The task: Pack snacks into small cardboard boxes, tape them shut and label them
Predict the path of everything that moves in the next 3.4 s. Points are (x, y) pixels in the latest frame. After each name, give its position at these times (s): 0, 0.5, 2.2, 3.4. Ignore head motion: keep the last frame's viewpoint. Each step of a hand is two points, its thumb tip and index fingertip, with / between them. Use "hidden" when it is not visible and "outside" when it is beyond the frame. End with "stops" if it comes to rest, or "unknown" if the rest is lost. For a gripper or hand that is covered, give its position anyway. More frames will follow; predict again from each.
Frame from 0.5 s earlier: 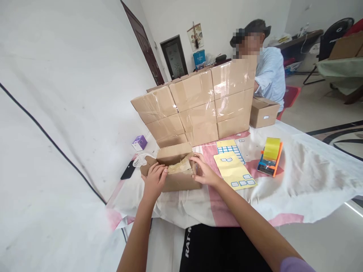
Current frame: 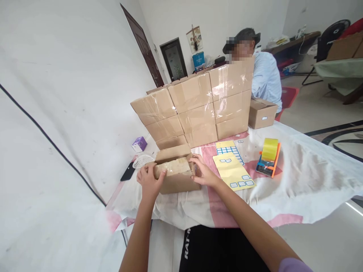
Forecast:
orange tape dispenser with yellow tape: (268, 157) (268, 157) hidden (230, 171)
left hand: (162, 169)/(156, 166) (154, 183)/(149, 177) (185, 170)/(182, 160) (221, 185)/(225, 189)

